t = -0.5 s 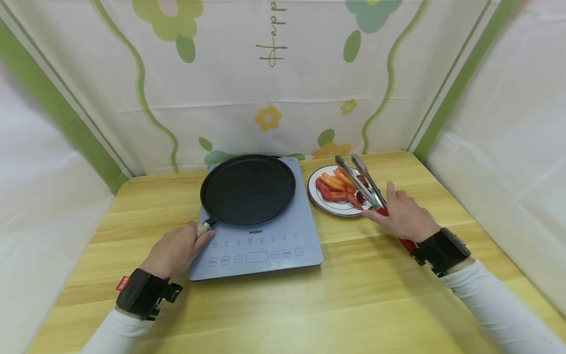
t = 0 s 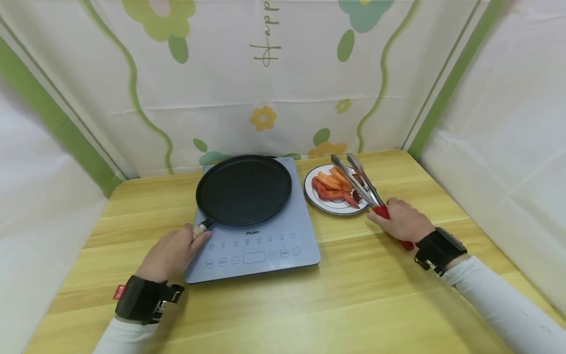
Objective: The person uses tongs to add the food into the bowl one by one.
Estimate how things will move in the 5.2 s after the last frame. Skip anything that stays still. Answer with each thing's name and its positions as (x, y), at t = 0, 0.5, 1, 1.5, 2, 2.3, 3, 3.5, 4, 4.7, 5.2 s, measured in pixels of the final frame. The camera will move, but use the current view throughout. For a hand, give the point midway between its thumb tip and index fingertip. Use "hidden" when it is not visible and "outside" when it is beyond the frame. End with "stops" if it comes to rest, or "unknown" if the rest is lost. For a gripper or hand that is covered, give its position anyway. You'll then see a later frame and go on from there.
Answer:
metal tongs with red handles: (371, 199) (370, 199) (371, 198) (374, 194) (377, 194) (380, 193) (384, 192) (383, 194) stops
right hand: (382, 217) (380, 216) (380, 216) (386, 211) (388, 209) (393, 208) (401, 209) (397, 210) (399, 208) (400, 204) (394, 207)

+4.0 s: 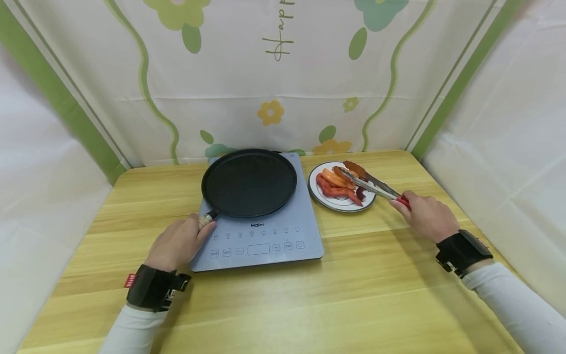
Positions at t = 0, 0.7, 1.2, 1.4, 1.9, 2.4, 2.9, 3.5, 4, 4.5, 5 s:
metal tongs with red handles: (387, 192) (388, 190) (384, 191) (383, 191) (383, 193) (384, 192) (384, 192) (384, 190) (383, 189) (381, 191) (376, 192)

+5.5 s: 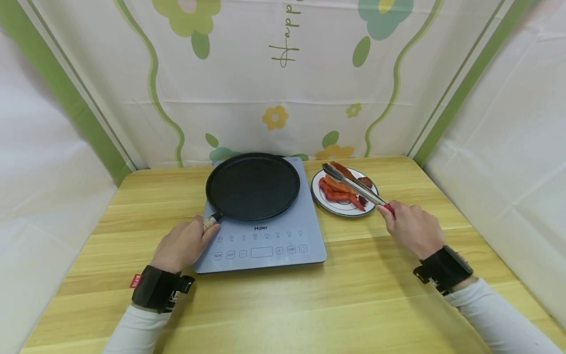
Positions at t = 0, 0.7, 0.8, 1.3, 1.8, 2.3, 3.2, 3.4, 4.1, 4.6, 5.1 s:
metal tongs with red handles: (373, 198) (367, 198) (367, 198) (359, 198) (355, 198) (351, 198) (344, 198) (341, 198) (332, 198) (327, 197) (324, 199)
orange food strip: (335, 170) (329, 171) (328, 171) (319, 169) (316, 171) (310, 171) (303, 170) (300, 172) (290, 174) (285, 174) (282, 178)
right hand: (389, 217) (382, 217) (381, 217) (374, 216) (370, 218) (365, 218) (358, 217) (355, 216) (345, 215) (340, 215) (337, 215)

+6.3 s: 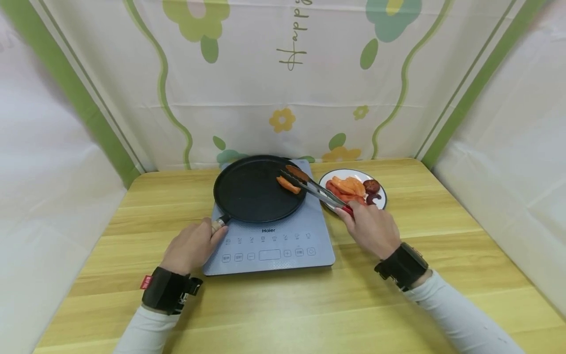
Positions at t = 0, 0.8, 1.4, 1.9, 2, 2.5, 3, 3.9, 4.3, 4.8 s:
metal tongs with red handles: (333, 199) (340, 197) (344, 198) (346, 201) (347, 201) (353, 205) (359, 206) (367, 207) (370, 207) (373, 207)
right hand: (346, 216) (352, 212) (355, 209) (358, 213) (358, 214) (365, 224) (373, 228) (383, 229) (387, 229) (389, 229)

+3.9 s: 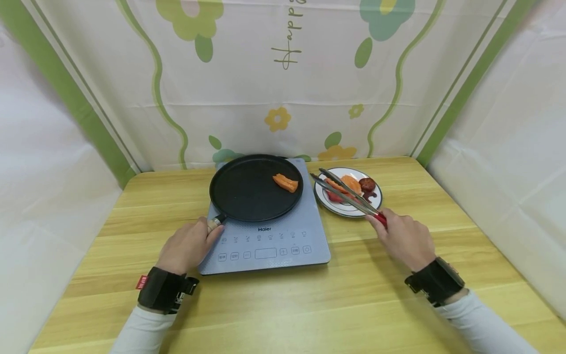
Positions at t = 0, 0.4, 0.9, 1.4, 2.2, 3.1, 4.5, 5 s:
metal tongs with red handles: (363, 205) (365, 205) (368, 205) (370, 206) (374, 206) (376, 205) (370, 202) (369, 200)
right hand: (379, 226) (382, 227) (384, 227) (387, 228) (390, 227) (392, 225) (383, 218) (382, 218)

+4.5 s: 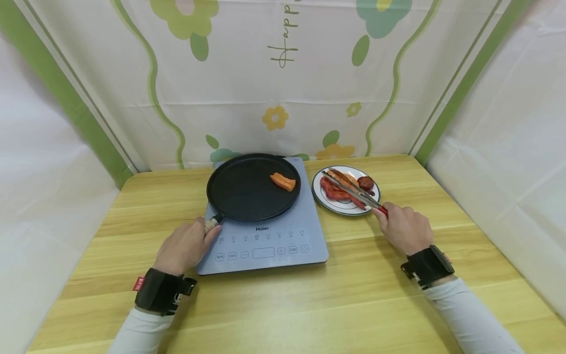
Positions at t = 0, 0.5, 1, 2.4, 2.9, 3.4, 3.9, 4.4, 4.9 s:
metal tongs with red handles: (368, 201) (367, 199) (366, 198) (361, 195) (358, 193) (358, 192) (356, 193) (354, 195) (351, 195)
orange food strip: (339, 179) (339, 177) (337, 175) (332, 167) (327, 165) (327, 163) (324, 163) (321, 164) (317, 165)
right hand: (381, 216) (380, 216) (379, 216) (376, 214) (374, 216) (374, 216) (373, 216) (370, 216) (367, 219)

